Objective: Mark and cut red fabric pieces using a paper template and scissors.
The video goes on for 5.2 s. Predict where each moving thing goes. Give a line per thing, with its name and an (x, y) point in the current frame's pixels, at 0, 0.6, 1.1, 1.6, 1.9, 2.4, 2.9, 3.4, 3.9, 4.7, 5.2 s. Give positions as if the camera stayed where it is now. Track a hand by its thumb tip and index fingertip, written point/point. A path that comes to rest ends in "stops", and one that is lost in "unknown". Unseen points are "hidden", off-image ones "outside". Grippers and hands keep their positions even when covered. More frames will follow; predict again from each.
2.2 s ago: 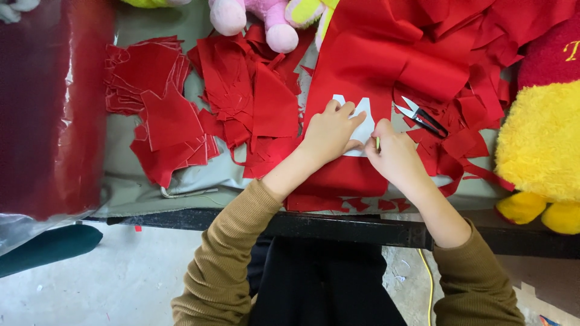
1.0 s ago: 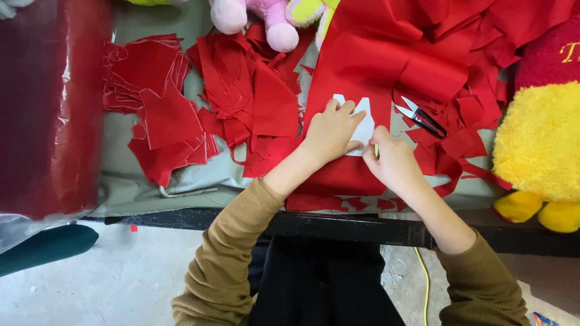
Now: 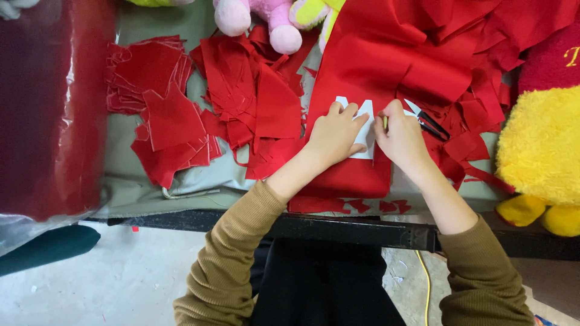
yellow-green tailor's chalk: (385, 123) (389, 109) (381, 107) (382, 87) (385, 88) (383, 91) (380, 98) (380, 103) (379, 115) (378, 92) (369, 93)
right hand: (378, 120)/(383, 117) (387, 103)/(390, 100) (375, 110)/(384, 107) (374, 86)/(382, 86) (386, 91)/(384, 79) (388, 91)/(387, 88) (382, 101)/(386, 99) (383, 107)/(381, 107) (383, 121)/(386, 126) (384, 93)/(384, 92) (374, 89)/(379, 95)

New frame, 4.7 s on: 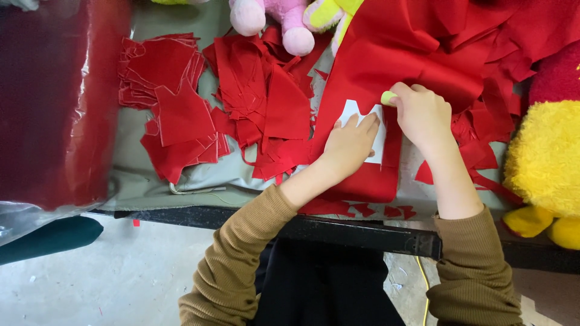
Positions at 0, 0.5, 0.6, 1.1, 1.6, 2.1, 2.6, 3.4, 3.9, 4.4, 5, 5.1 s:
yellow-green tailor's chalk: (389, 98) (381, 98) (377, 99) (388, 90) (364, 94) (351, 93) (352, 96) (338, 118) (334, 121) (329, 145) (330, 116) (350, 90)
left hand: (370, 151)/(376, 121) (369, 152)/(375, 123) (368, 152)/(373, 125) (375, 151)/(379, 120) (376, 152)/(379, 126) (377, 153)/(380, 126) (371, 162)/(379, 124) (374, 151)/(374, 129) (369, 155)/(372, 135) (364, 166)/(370, 138) (362, 158)/(374, 127) (363, 158)/(374, 123)
right hand: (396, 99)/(395, 98) (385, 95)/(391, 101) (381, 95)/(387, 102) (391, 90)/(393, 88) (368, 93)/(369, 93) (354, 91)/(359, 94) (357, 93)/(356, 95) (341, 115)/(345, 118) (339, 116)/(347, 122) (331, 139)/(334, 146) (339, 114)/(331, 114) (347, 95)/(348, 92)

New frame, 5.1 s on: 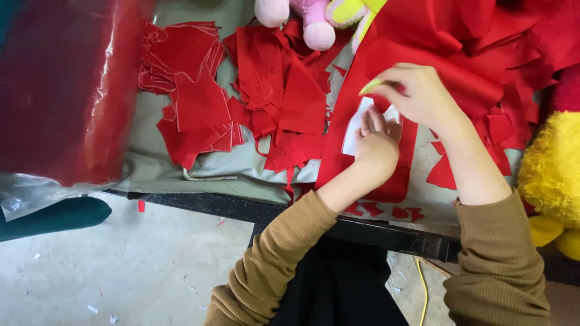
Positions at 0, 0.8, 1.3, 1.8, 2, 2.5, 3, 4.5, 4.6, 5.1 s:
white paper template: (369, 129) (374, 130) (374, 129) (380, 129) (380, 129) (378, 130) (377, 130) (364, 100) (350, 91) (311, 80)
yellow-green tailor's chalk: (372, 87) (383, 91) (388, 102) (401, 99) (401, 98) (387, 110) (386, 102) (441, 110) (446, 122) (444, 142)
left hand: (377, 157)/(391, 122) (380, 148)/(394, 124) (382, 146)/(392, 127) (390, 151)/(397, 122) (390, 151)/(397, 123) (388, 148)/(397, 126) (386, 150)/(387, 129) (359, 121)/(348, 72) (345, 105)/(335, 62) (361, 92)/(338, 80)
right hand: (369, 91)/(369, 89) (383, 93)/(388, 100) (391, 108)/(392, 115) (403, 95)/(404, 97) (406, 95)/(407, 97) (391, 108)/(398, 112) (393, 107)/(396, 111) (442, 113)/(440, 112) (455, 123)/(457, 131) (445, 112)/(451, 119)

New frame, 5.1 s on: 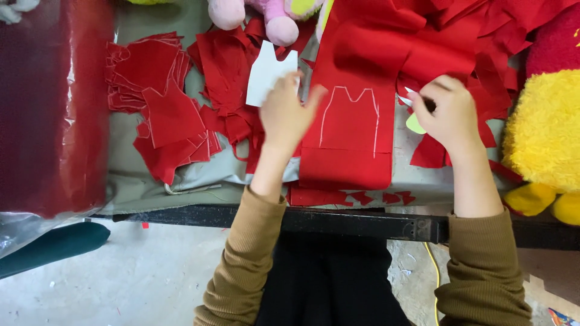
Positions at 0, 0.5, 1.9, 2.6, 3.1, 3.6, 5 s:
black-handled thread snips: (422, 103) (424, 104) (434, 102) (368, 127) (374, 122) stops
left hand: (323, 86)/(301, 76) (329, 120)/(308, 106) (372, 97)/(363, 89) (352, 99)/(346, 97) (356, 112)/(344, 103) (365, 112)/(352, 106) (365, 115)/(352, 110)
right hand: (414, 94)/(421, 100) (407, 109)/(423, 95) (435, 100)/(421, 81) (373, 130)/(357, 131) (381, 120)/(365, 126) (383, 120)/(367, 126) (382, 118)/(374, 131)

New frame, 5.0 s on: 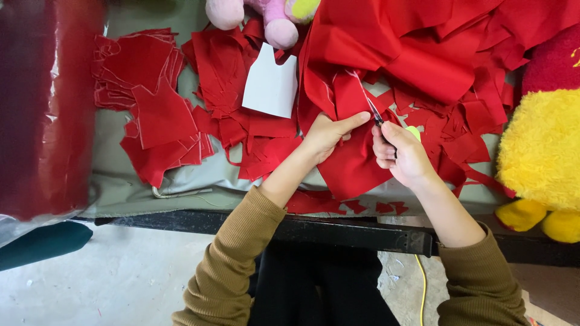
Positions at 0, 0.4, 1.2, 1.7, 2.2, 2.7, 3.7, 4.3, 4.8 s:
black-handled thread snips: (380, 124) (379, 123) (380, 122) (380, 121) (380, 119) (380, 120) (379, 114) stops
right hand: (385, 123)/(376, 136) (383, 125)/(374, 135) (383, 124)/(376, 135) (383, 124)/(375, 135) (383, 118)/(372, 128) (384, 116)/(378, 128) (384, 117)/(387, 131) (385, 113)/(387, 128) (386, 113)/(387, 126)

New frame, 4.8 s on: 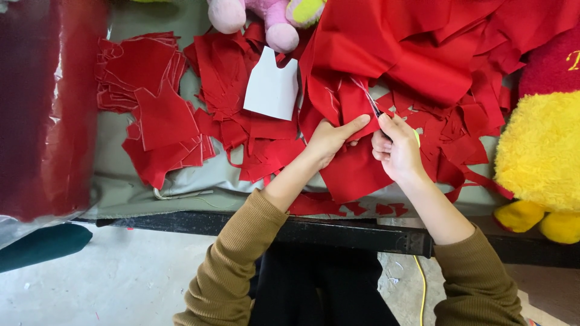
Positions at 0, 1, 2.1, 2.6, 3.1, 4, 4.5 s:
black-handled thread snips: (378, 114) (380, 117) (380, 112) (379, 109) (380, 108) (379, 122) (361, 133)
left hand: (366, 119)/(354, 126) (368, 121)/(354, 126) (372, 125)/(355, 128) (372, 124)/(356, 129) (372, 126)/(358, 129) (348, 126)/(330, 107) (326, 124)/(316, 113)
right hand: (384, 116)/(385, 128) (384, 116)/(388, 132) (383, 105)/(391, 123) (383, 103)/(387, 119) (384, 103)/(387, 118) (388, 114)/(366, 129) (366, 126)/(355, 142)

